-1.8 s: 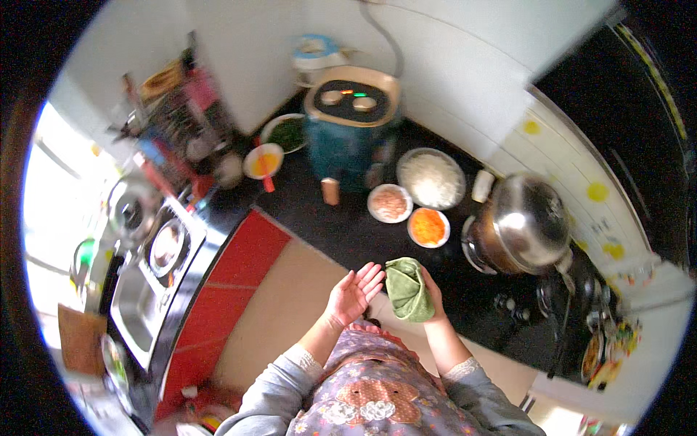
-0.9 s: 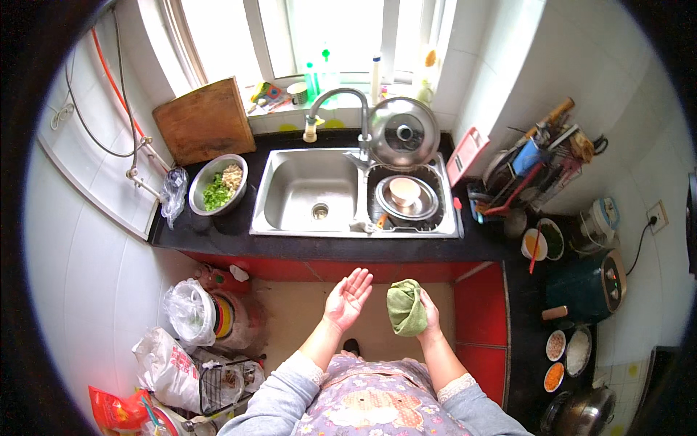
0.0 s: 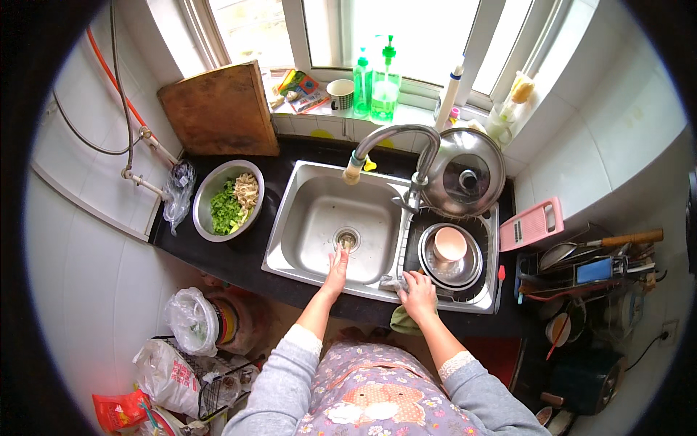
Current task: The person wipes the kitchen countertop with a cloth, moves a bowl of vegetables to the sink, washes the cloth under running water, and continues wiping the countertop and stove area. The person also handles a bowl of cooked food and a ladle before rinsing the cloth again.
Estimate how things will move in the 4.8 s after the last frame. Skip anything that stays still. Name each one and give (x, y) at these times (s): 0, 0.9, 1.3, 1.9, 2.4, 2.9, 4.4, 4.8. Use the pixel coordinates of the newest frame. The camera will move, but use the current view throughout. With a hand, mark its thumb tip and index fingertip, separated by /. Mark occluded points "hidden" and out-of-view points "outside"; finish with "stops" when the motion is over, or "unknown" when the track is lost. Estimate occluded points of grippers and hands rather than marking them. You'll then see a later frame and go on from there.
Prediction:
small gray cleaning cloth: (395, 283) (364, 239) (388, 107) (410, 77) (411, 72) (405, 73) (389, 96) (369, 210)
left hand: (341, 248)/(348, 243) (338, 241)/(342, 230) (357, 105)/(362, 92) (388, 62)/(401, 49) (386, 58)/(400, 49) (388, 55)/(400, 49) (367, 86)/(383, 90) (346, 207)/(355, 200)
right hand: (403, 292)/(408, 274) (372, 225)/(364, 225) (394, 95)/(383, 91) (412, 69)/(406, 65) (414, 65)/(407, 58) (411, 64)/(406, 59) (398, 90)/(390, 89) (371, 204)/(380, 201)

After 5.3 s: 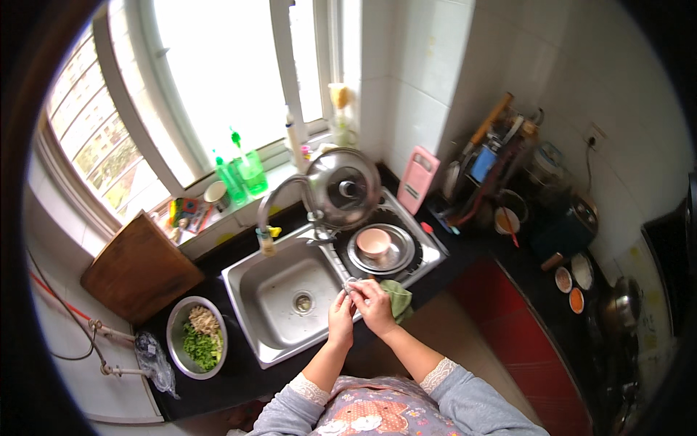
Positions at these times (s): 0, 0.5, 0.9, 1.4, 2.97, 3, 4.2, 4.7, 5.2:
small gray cleaning cloth: (353, 288) (500, 302) (533, 324) (558, 341) (575, 372) (575, 372) (582, 345) (578, 332) (581, 312)
left hand: (351, 296)/(354, 287) (487, 308)/(492, 301) (524, 316)/(529, 316) (534, 324)/(534, 328) (557, 339)/(559, 320) stops
right hand: (359, 289)/(357, 281) (512, 300)/(508, 295) (545, 330)/(541, 323) (562, 343)/(562, 340) (573, 374)/(575, 370) (574, 374)/(575, 371) (566, 346)/(577, 341) (565, 336)/(576, 330) (568, 314)/(579, 309)

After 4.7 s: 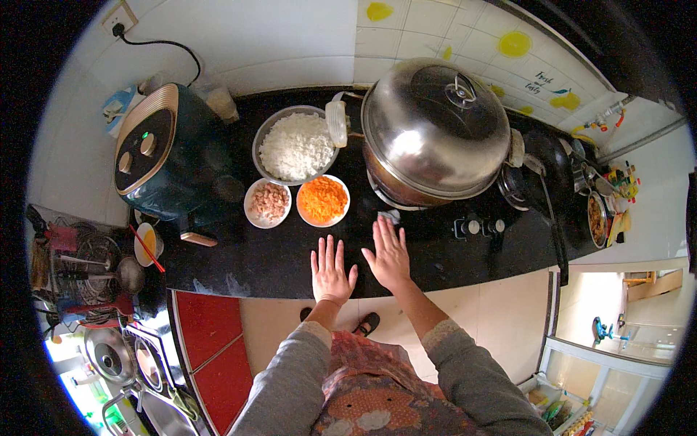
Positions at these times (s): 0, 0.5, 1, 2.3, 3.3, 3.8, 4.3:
small gray cleaning cloth: (389, 219) (366, 188) (421, 242) (437, 223) (409, 234) (369, 232) (392, 236)
right hand: (365, 248)/(380, 221) (339, 217)/(358, 188) (384, 271)/(406, 243) (398, 245)/(420, 223) (376, 264)/(398, 238) (346, 264)/(359, 236) (372, 267)/(382, 241)

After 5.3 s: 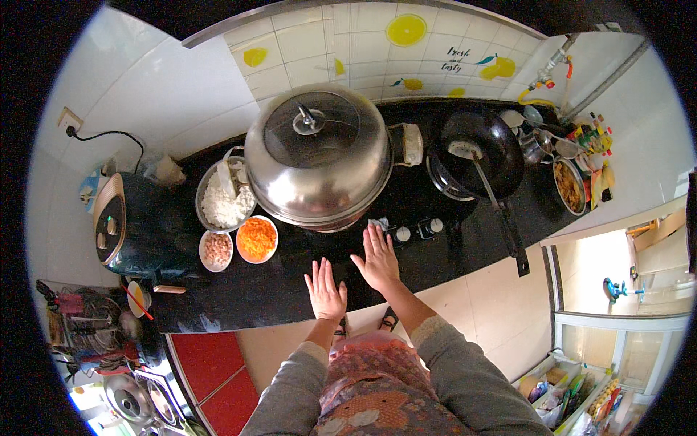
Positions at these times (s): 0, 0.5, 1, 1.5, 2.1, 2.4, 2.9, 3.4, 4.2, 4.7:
small gray cleaning cloth: (378, 226) (376, 209) (383, 203) (333, 236) (343, 235) (330, 236) (355, 233) (372, 239) (413, 242) (350, 281)
right hand: (352, 257)/(367, 230) (347, 243)/(362, 215) (360, 228)/(370, 204) (333, 267)/(329, 241) (341, 265)/(337, 240) (332, 262)/(327, 239) (351, 261)/(350, 236) (359, 271)/(365, 245) (398, 270)/(401, 247) (356, 306)/(348, 291)

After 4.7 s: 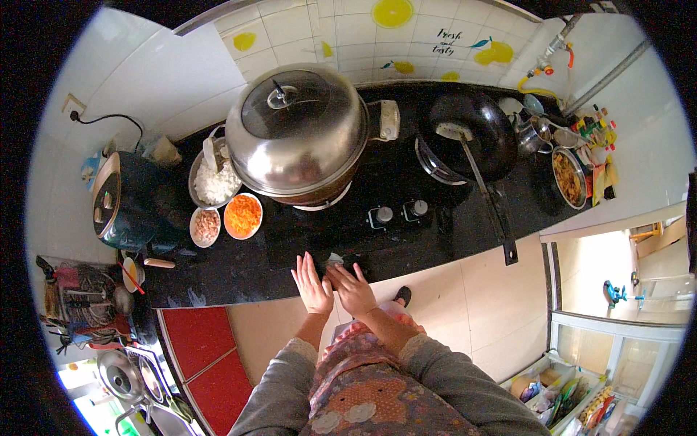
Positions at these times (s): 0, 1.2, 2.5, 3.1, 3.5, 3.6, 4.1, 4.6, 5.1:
small gray cleaning cloth: (334, 262) (458, 234) (420, 204) (421, 208) (383, 214) (382, 209) (390, 207) (377, 237) (364, 223)
left hand: (324, 279)/(307, 254) (400, 274)/(393, 248) (382, 251)/(370, 227) (384, 243)/(372, 218) (384, 243)/(373, 218) (384, 244)/(374, 217) (385, 247)/(374, 219) (360, 252)/(347, 229) (356, 251)/(344, 232)
right hand: (339, 288)/(331, 272) (439, 257)/(444, 238) (415, 207)/(418, 205) (417, 212)/(420, 208) (384, 222)/(385, 216) (382, 217)/(383, 212) (385, 212)/(387, 208) (378, 259)/(375, 240) (361, 253)/(362, 229)

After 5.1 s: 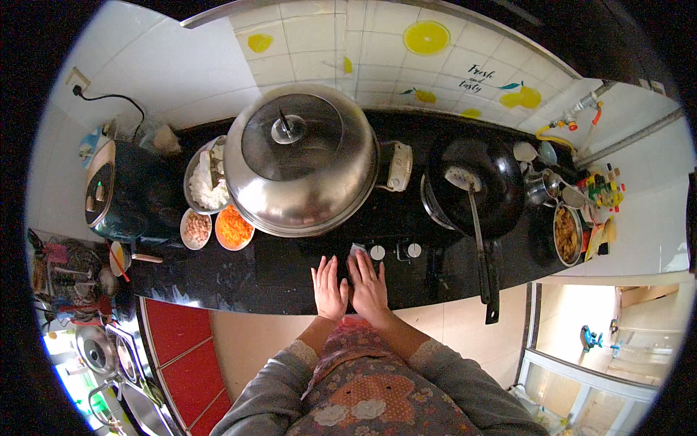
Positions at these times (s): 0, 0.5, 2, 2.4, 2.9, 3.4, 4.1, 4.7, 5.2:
small gray cleaning cloth: (357, 252) (389, 255) (352, 225) (395, 202) (380, 211) (438, 241) (425, 244) (420, 259) (426, 260)
left hand: (345, 279)/(335, 259) (354, 278)/(346, 257) (360, 253)/(361, 232) (390, 225)/(400, 207) (386, 235)/(385, 216) (434, 272)/(438, 261) (381, 293)/(389, 276) (387, 302)/(394, 281) (406, 309)/(407, 285)
right hand: (349, 281)/(354, 258) (380, 280)/(387, 257) (376, 229)/(367, 221) (400, 252)/(397, 244) (411, 260)/(409, 253) (431, 275)/(434, 267) (414, 261)/(416, 248) (416, 276)/(417, 259) (423, 277)/(423, 261)

